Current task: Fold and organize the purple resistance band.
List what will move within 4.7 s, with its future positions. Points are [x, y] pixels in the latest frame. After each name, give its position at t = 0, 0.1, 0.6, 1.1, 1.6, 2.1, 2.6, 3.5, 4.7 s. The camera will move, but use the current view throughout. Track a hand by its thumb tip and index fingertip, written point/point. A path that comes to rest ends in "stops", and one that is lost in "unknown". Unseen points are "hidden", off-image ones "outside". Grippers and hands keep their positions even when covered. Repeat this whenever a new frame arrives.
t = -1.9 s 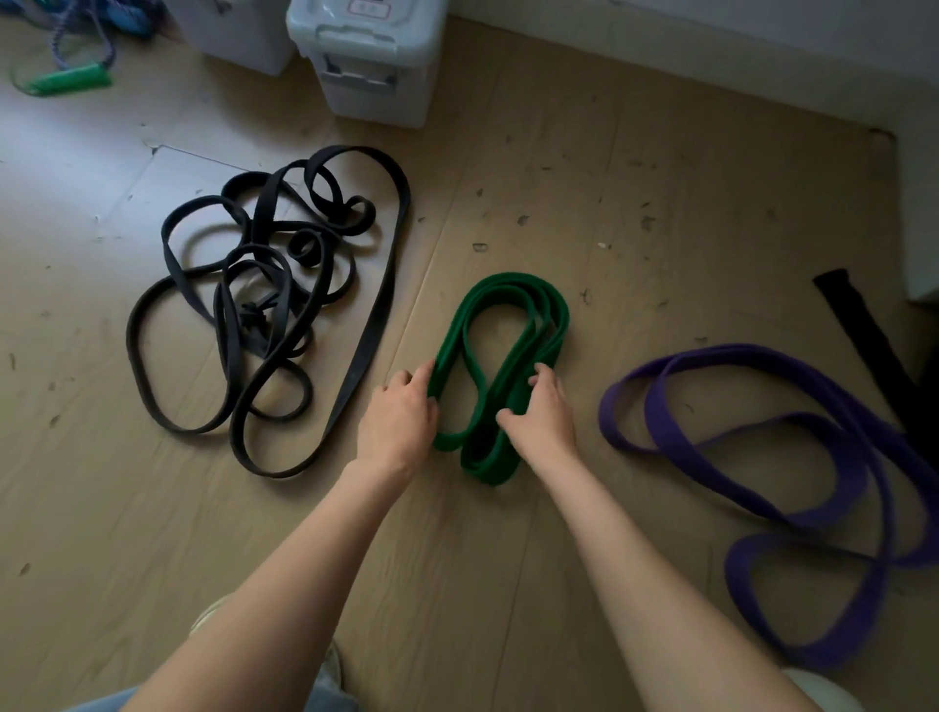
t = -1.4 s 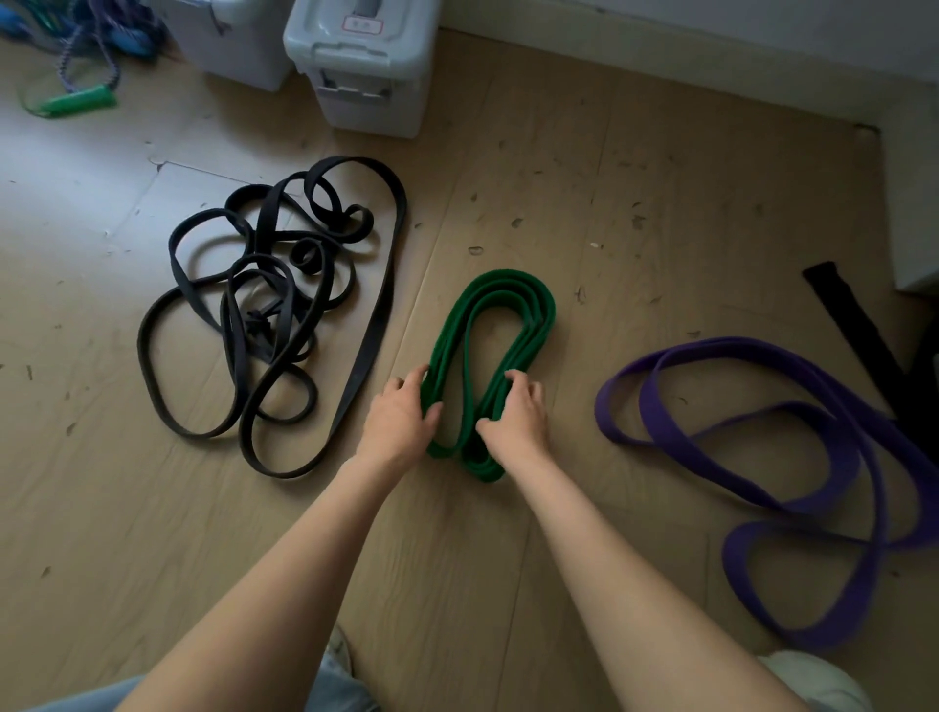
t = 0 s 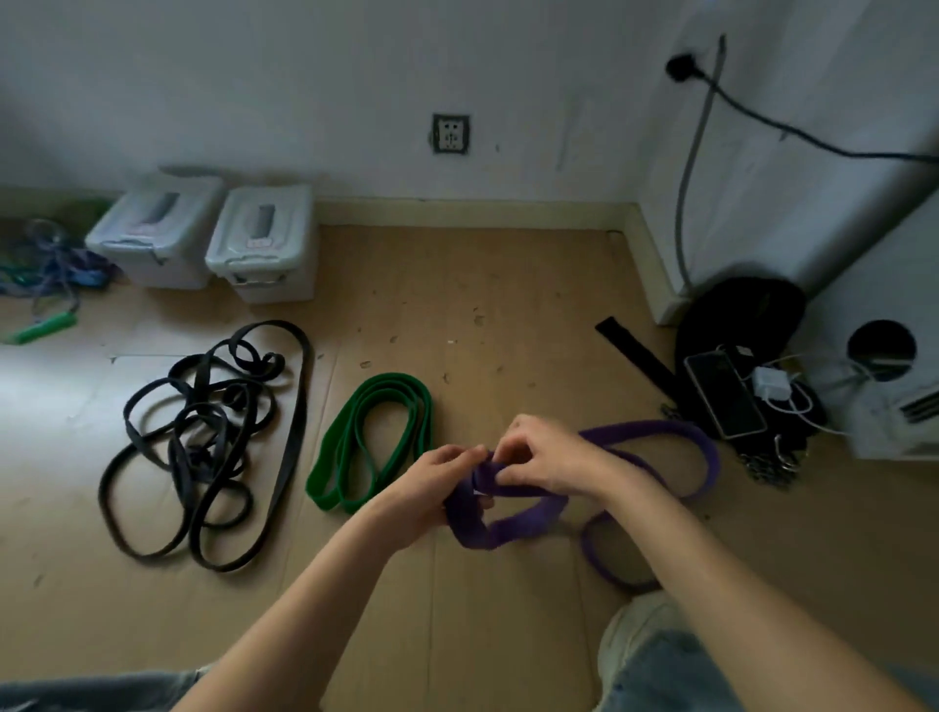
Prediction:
purple resistance band: [565, 499] [548, 499] [513, 570] [516, 494] [457, 493] [469, 501] [452, 543] [493, 562] [422, 567]
left hand: [490, 447]/[493, 462] [496, 442]/[501, 464] [452, 566]/[446, 526] [580, 369]/[540, 293] [482, 345]/[458, 332] [458, 477]/[472, 474] [552, 263]/[532, 175] [482, 409]/[480, 356] [421, 401]/[416, 355]
right hand: [487, 474]/[482, 468] [509, 456]/[510, 451] [486, 436]/[538, 411] [528, 240]/[570, 222] [529, 340]/[518, 222] [458, 202]/[467, 228] [546, 513]/[483, 328] [565, 333]/[531, 305] [438, 460]/[439, 399]

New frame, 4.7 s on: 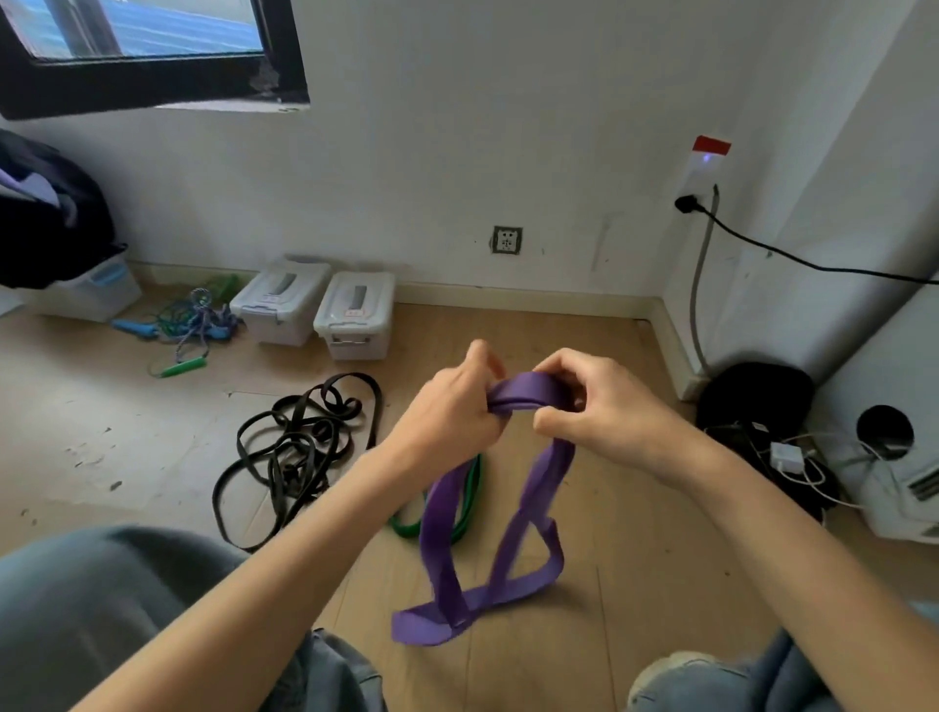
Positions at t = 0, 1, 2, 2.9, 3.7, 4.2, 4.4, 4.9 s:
purple resistance band: [491, 514] [523, 513] [594, 486] [610, 479] [575, 482] [543, 472] [553, 463] [537, 428]
left hand: [500, 403]/[500, 374] [520, 415]/[527, 377] [485, 483]/[488, 461] [445, 369]/[468, 404] [528, 348]/[532, 348] [549, 468]/[551, 414] [579, 418]/[566, 369] [569, 338]/[559, 320]
right hand: [517, 420]/[517, 391] [534, 426]/[526, 380] [637, 368]/[632, 353] [633, 400]/[628, 394] [564, 482]/[569, 484] [561, 402]/[550, 357] [569, 389]/[583, 336] [583, 366]/[605, 342]

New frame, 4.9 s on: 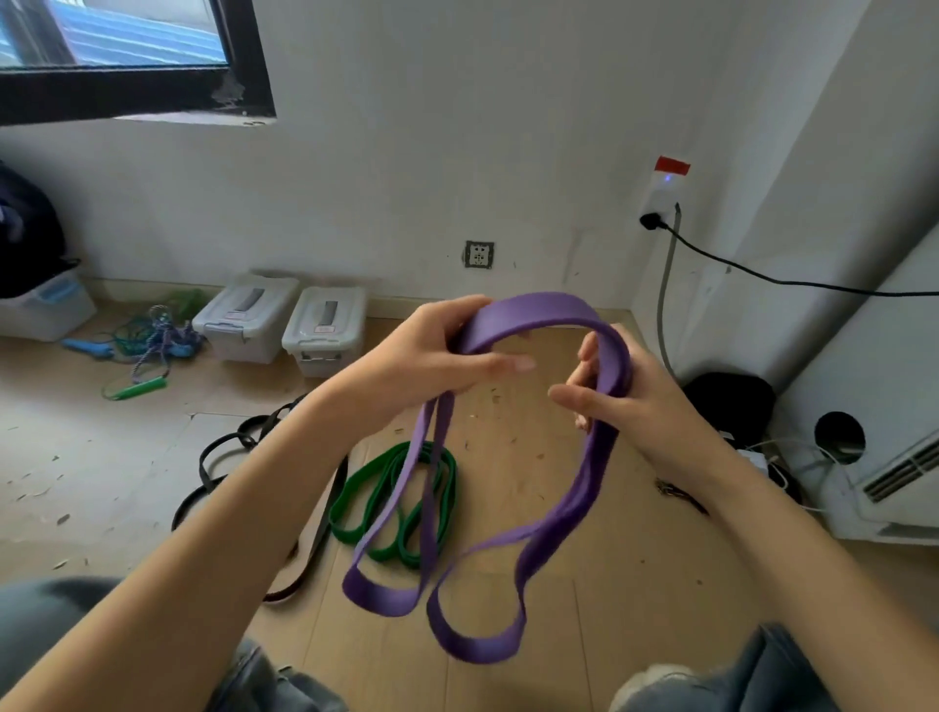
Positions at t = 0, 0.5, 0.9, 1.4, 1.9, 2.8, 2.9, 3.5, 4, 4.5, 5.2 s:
purple resistance band: [506, 455] [517, 443] [518, 457] [493, 448] [500, 444] [489, 470] [493, 474] [475, 427] [459, 500] [492, 441] [459, 477]
left hand: [536, 365]/[526, 345] [530, 355]/[530, 330] [561, 345]/[553, 334] [528, 323]/[529, 304] [508, 324]/[513, 309] [535, 441]/[534, 391] [533, 438]/[528, 395] [503, 417]/[496, 396] [490, 443]/[490, 426] [467, 488]/[464, 485] [492, 412]/[498, 401]
right hand: [551, 391]/[573, 365] [520, 371]/[540, 348] [551, 431]/[556, 407] [522, 399]/[517, 352] [509, 354]/[506, 288] [489, 334]/[477, 303] [496, 342]/[487, 311] [568, 321]/[576, 290] [506, 471]/[501, 375] [537, 348]/[553, 350] [491, 439]/[492, 395]

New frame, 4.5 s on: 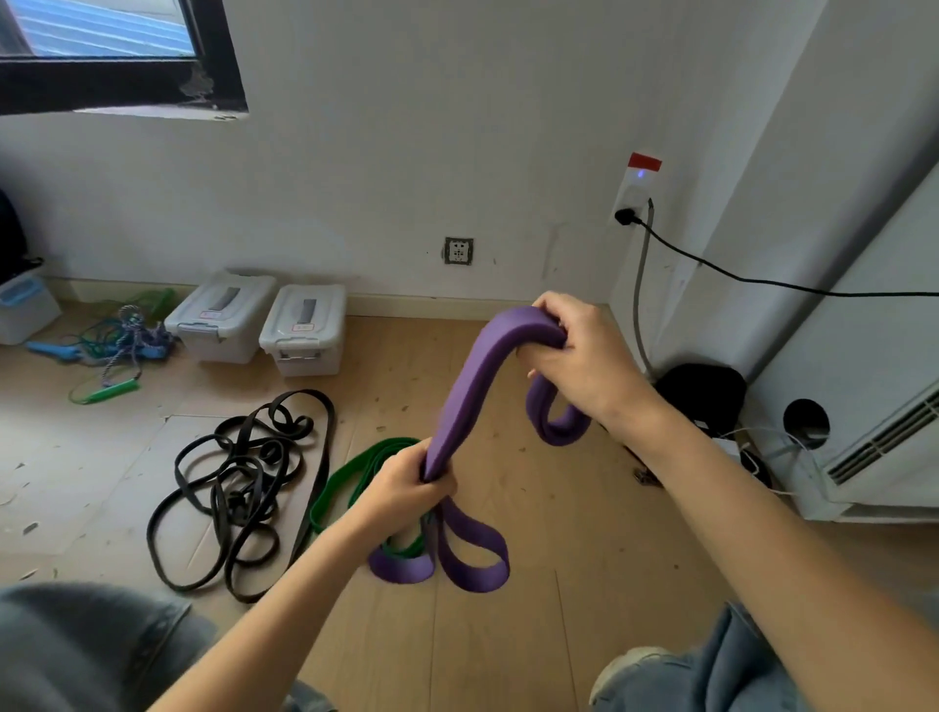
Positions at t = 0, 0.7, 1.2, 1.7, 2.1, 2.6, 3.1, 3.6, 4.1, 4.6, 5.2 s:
purple resistance band: [469, 433] [436, 469] [486, 454] [544, 527] [530, 518] [508, 510] [525, 519] [529, 513] stops
left hand: [446, 481]/[444, 478] [469, 405]/[474, 393] [463, 408]/[463, 400] [494, 518]/[498, 493] [498, 507]/[497, 480] [491, 528]/[449, 488] [517, 545]/[501, 499] [520, 544]/[495, 497] [514, 536]/[492, 495] [496, 537]/[485, 494] [489, 530]/[475, 519]
right hand: [511, 340]/[526, 341] [467, 431]/[468, 388] [518, 400]/[517, 361] [543, 458]/[543, 437] [526, 457]/[526, 447] [515, 508]/[552, 466] [530, 520]/[549, 484] [531, 472]/[524, 441] [510, 457]/[529, 447] [545, 516]/[545, 489] [524, 495]/[534, 475]

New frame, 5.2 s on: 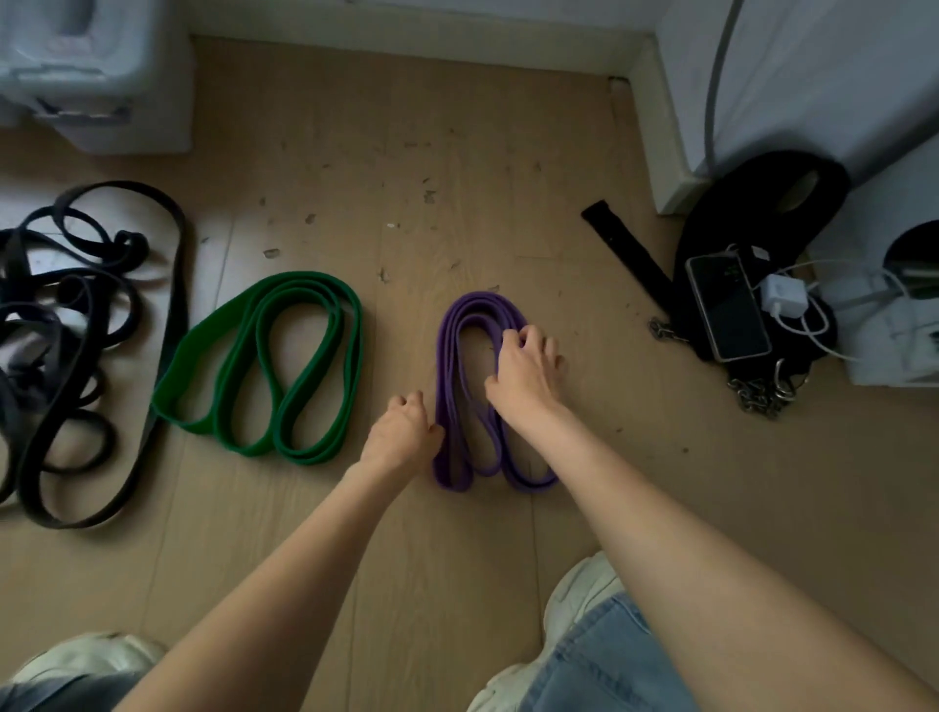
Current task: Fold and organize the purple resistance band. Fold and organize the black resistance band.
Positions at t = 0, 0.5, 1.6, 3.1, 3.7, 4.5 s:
green resistance band: [267, 367] [281, 364] [310, 400] stops
black resistance band: [85, 349] [85, 349] [106, 347] outside outside outside
left hand: [436, 419]/[418, 398] [271, 345]/[202, 297] [41, 489]/[20, 447] outside unknown
right hand: [491, 372]/[509, 339] [296, 360]/[375, 335] [147, 444]/[115, 426] unknown

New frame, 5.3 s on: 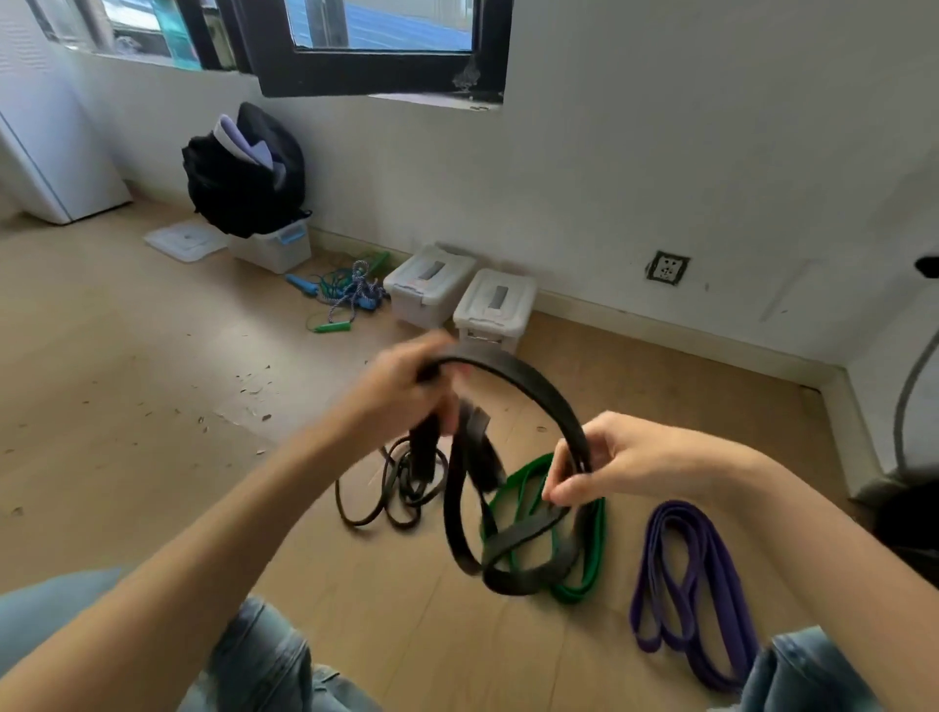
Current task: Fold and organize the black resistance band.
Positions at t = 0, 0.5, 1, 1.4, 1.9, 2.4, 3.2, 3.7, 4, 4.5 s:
black resistance band: [506, 470] [468, 517] [526, 449] [459, 524] [462, 545] [510, 479] [485, 447] [489, 459] [528, 437] [534, 524]
left hand: [454, 368]/[470, 373] [513, 418]/[520, 428] [506, 409]/[518, 381] [439, 437]/[450, 429] [467, 444]/[488, 416] [459, 462]/[471, 424] [408, 317]/[429, 318] [389, 286]/[426, 291] [405, 416]/[403, 439] [495, 428]/[510, 401]
right hand: [548, 498]/[544, 496] [509, 403]/[509, 408] [507, 464]/[496, 435] [518, 530]/[505, 515] [461, 513]/[464, 484] [584, 411]/[585, 419] [518, 482]/[506, 470] [526, 530]/[497, 483] [562, 429]/[563, 391] [518, 452]/[530, 411]

